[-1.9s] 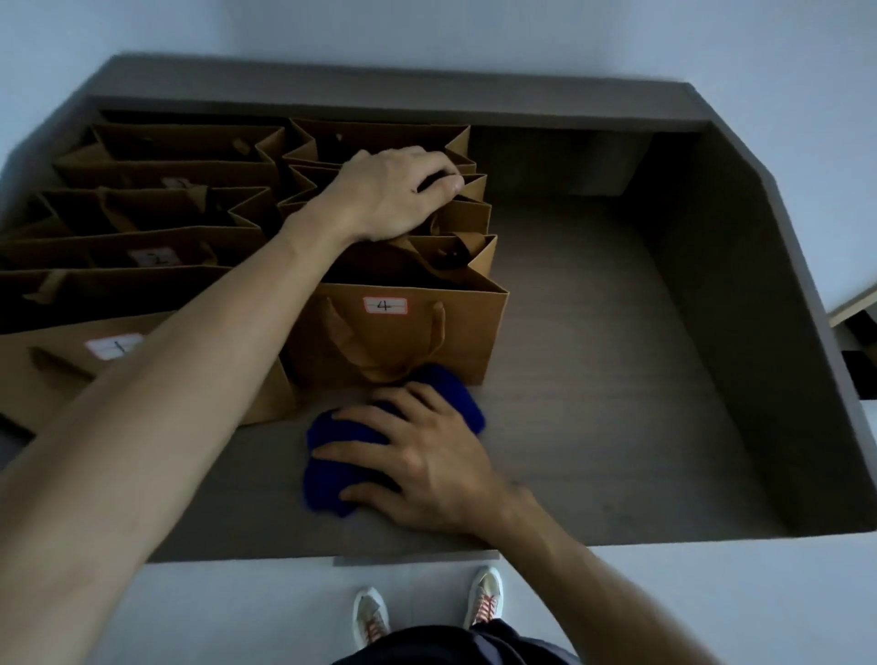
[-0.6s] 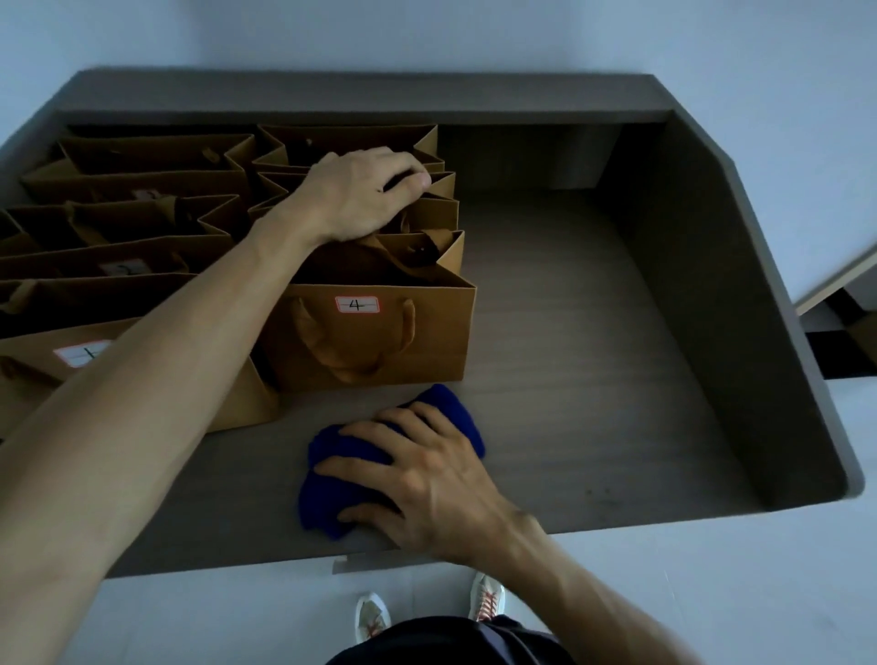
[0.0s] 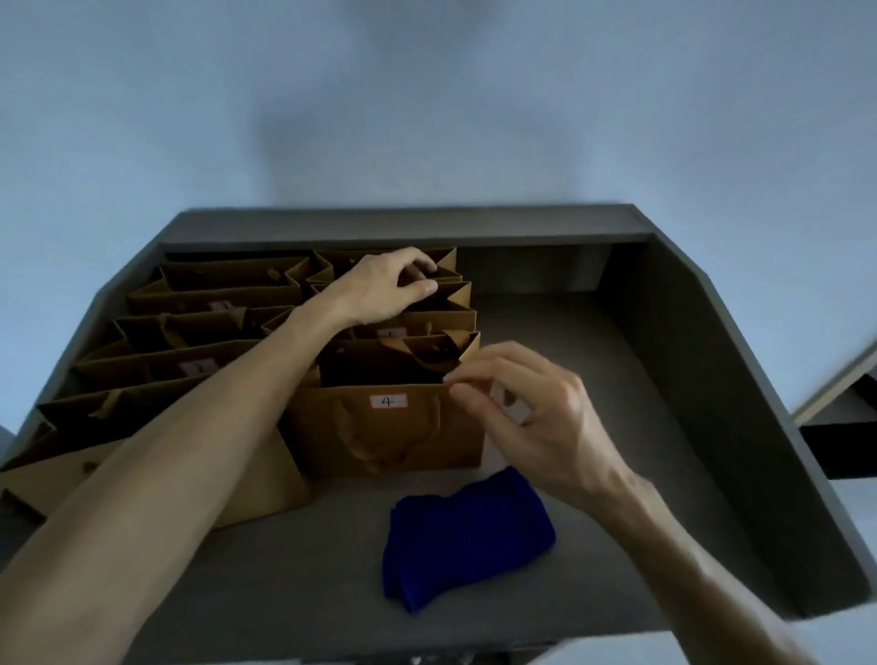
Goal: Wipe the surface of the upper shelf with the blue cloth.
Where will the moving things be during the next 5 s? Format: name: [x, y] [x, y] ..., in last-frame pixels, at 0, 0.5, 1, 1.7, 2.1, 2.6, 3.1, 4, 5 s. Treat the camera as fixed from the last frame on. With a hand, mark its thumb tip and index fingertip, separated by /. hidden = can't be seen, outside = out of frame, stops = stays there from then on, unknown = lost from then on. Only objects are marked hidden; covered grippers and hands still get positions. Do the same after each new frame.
blue cloth: [466, 536] [466, 536] [466, 536] [466, 536] [466, 536] [466, 536] [463, 520] [406, 489] [396, 351]
bunch of brown paper bags, front label 4: [391, 367] [386, 359] [419, 342] [598, 347] [611, 359] [612, 352] stops
left hand: [435, 283]/[439, 264] [368, 289]/[382, 273] [400, 274]/[415, 269] [577, 269]/[592, 263] [585, 269]/[591, 257] [402, 264]/[412, 259] [267, 293]/[271, 278] [305, 289]/[297, 293] [299, 284]/[304, 269]
right hand: [464, 388]/[451, 373] [438, 323]/[429, 292] [468, 306]/[457, 299] [665, 296]/[652, 289] [653, 297]/[647, 273] [471, 376]/[451, 361] [398, 547]/[375, 524] [358, 510]/[340, 461] [359, 360]/[353, 329]

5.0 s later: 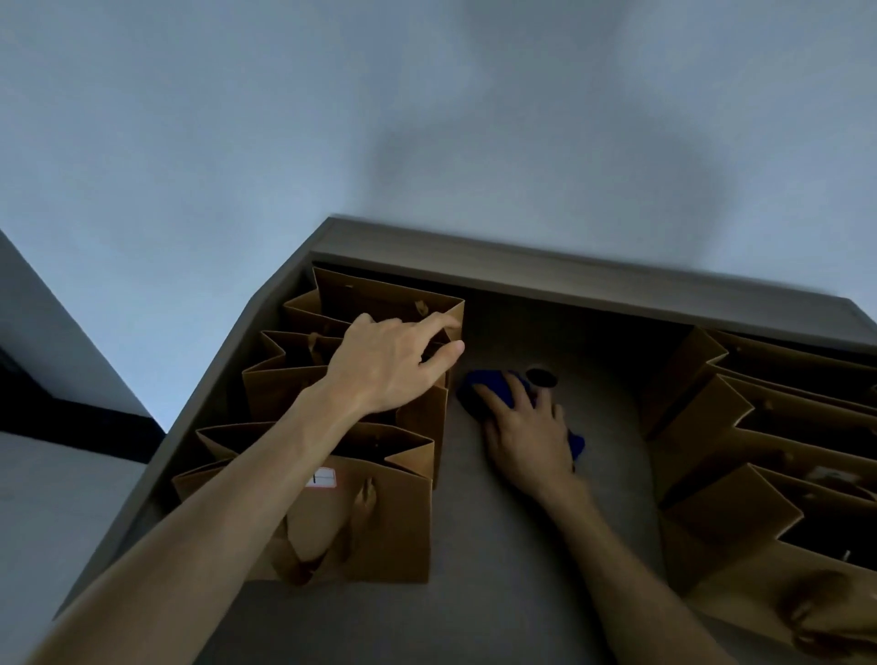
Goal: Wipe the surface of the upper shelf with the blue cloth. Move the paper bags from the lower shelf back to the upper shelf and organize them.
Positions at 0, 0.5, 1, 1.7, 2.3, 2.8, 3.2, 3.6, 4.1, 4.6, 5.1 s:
blue cloth: [518, 411] [572, 376] [571, 453] [562, 451] [552, 427] [536, 600] [533, 664] outside stops
bunch of brown paper bags, front label 1: [336, 432] [336, 432] [336, 432] [336, 432] [336, 432] [336, 432] [336, 432] [330, 438] [327, 443] [392, 423] [576, 428]
left hand: [460, 338]/[458, 315] [458, 340]/[452, 319] [459, 329]/[456, 313] [455, 339]/[449, 320] [454, 341]/[448, 325] [456, 339]/[450, 325] [446, 337]/[441, 302] [366, 353]/[375, 343] [331, 357]/[357, 348] [389, 336]/[417, 324] [571, 344]/[600, 338]
right hand: [482, 417]/[479, 379] [550, 376]/[556, 346] [559, 478]/[552, 430] [550, 474]/[538, 434] [536, 439]/[524, 404] [528, 658]/[493, 610] outside/[468, 614] [413, 462]/[399, 420] [385, 406]/[387, 394] [459, 385]/[457, 374] [655, 405]/[648, 391]

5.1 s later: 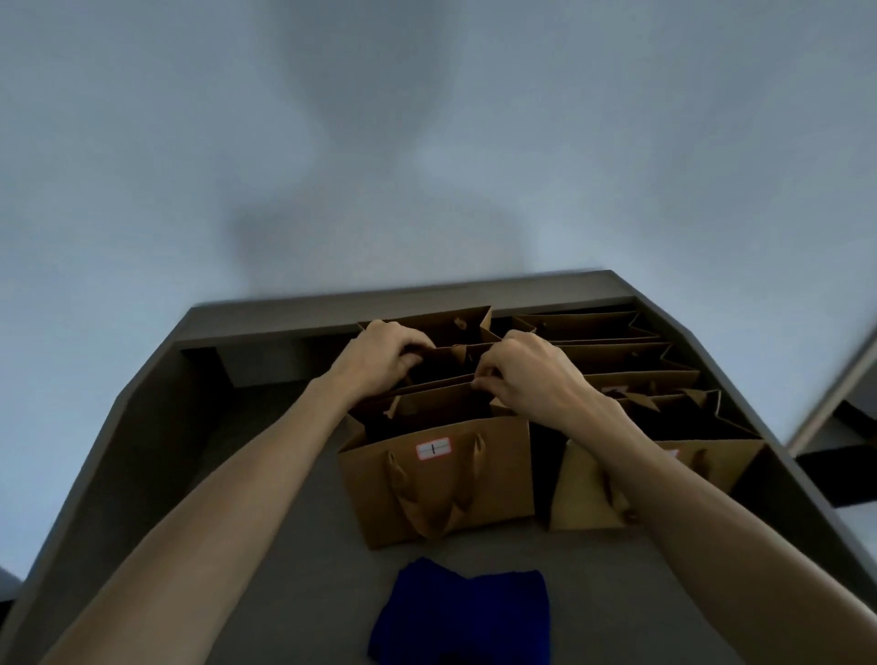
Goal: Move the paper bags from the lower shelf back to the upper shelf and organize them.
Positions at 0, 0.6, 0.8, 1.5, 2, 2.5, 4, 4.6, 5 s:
blue cloth: [463, 618] [463, 618] [463, 618] [486, 629] [257, 506] [266, 635] [335, 463] [206, 614] [250, 455]
bunch of brown paper bags, front label 1: [436, 418] [467, 423] stops
left hand: [416, 355]/[437, 343] [379, 377]/[391, 360] [352, 446]/[365, 430] [497, 664]/[509, 569] [280, 510]/[264, 471] [287, 659]/[282, 591] [355, 466]/[347, 434] [209, 621]/[204, 577] [265, 455]/[252, 429]
right hand: [474, 379]/[472, 371] [456, 339]/[449, 337] [390, 343]/[389, 326] [353, 370]/[364, 353] [356, 371]/[364, 358] [354, 376]/[363, 367] [357, 375]/[368, 370] [339, 386]/[357, 377] [344, 386]/[357, 377]

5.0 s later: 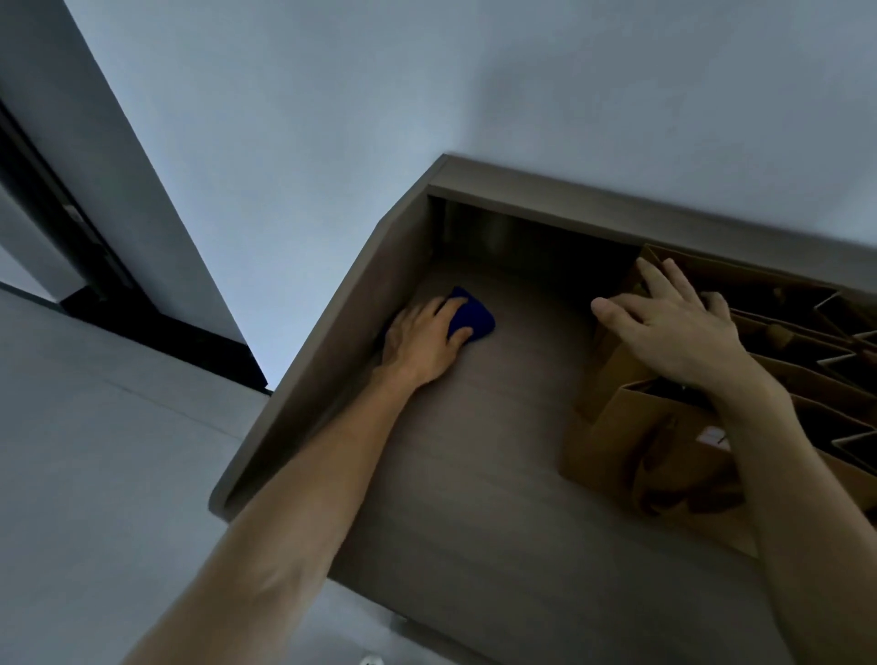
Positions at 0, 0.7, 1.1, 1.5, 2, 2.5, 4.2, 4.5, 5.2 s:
blue cloth: [445, 322] [435, 327] [461, 283] [531, 309] [510, 366] [507, 350] [468, 450] [512, 515] [624, 616]
left hand: [467, 330]/[460, 300] [442, 336]/[459, 297] [490, 285]/[495, 258] [569, 318]/[577, 283] [539, 389]/[557, 353] [539, 367]/[551, 331] [491, 490]/[517, 449] [521, 559]/[563, 530] [699, 539]/[746, 522]
right hand: [600, 300]/[600, 295] [599, 302]/[587, 302] [600, 294]/[588, 302] [601, 296]/[590, 301] [600, 301]/[593, 298] [597, 302]/[593, 295] [600, 301]/[598, 296] [600, 303]/[599, 298] [658, 287]/[640, 288]

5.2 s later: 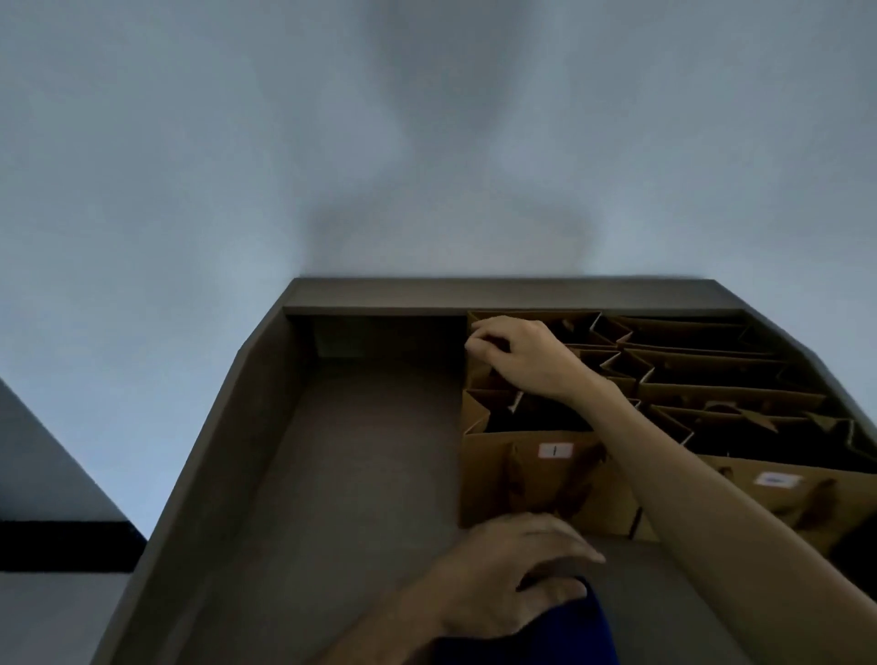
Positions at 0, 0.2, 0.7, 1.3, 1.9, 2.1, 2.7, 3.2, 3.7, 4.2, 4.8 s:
blue cloth: [541, 633] [500, 605] stops
bunch of brown paper bags, front label 1: [548, 418] [548, 418] [548, 418] [545, 407] [557, 416] [553, 418] [552, 420] [549, 428] [538, 419] [391, 420] [327, 424]
left hand: [554, 531]/[581, 502] [578, 473]/[607, 451] [511, 333]/[524, 320] [515, 363]/[530, 359] [520, 373]/[523, 372] [519, 380]/[521, 373] [520, 387]/[521, 391] [508, 408]/[520, 402] [499, 382]/[506, 380] [354, 389]/[364, 386] [282, 394]/[293, 387]
right hand: [473, 343]/[465, 347] [521, 327]/[510, 327] [589, 347]/[579, 347] [589, 379]/[583, 377] [612, 415]/[595, 416] [610, 449]/[588, 429] [603, 390]/[587, 388] [567, 349]/[558, 338] [559, 345]/[547, 347] [428, 341]/[416, 342] [361, 348]/[353, 348]

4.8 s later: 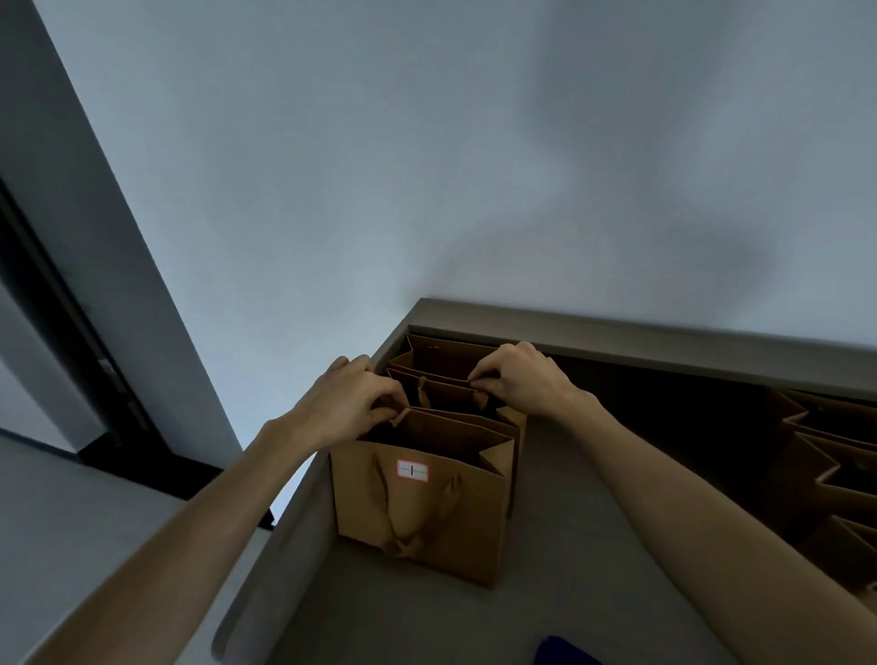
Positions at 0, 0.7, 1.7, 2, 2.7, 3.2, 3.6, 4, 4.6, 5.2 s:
bunch of brown paper bags, front label 4: [829, 494] [829, 494] outside outside outside outside outside outside outside [829, 548]
bunch of brown paper bags, front label 1: [432, 446] [540, 431] stops
left hand: [398, 410]/[409, 405] [601, 424]/[611, 420] outside outside outside outside [873, 433]/[872, 426] [840, 432]/[842, 429] outside/[857, 466] [734, 425]/[733, 418]
right hand: [475, 379]/[466, 377] [696, 411]/[677, 402] outside outside outside outside outside outside outside [846, 515]/[817, 500]

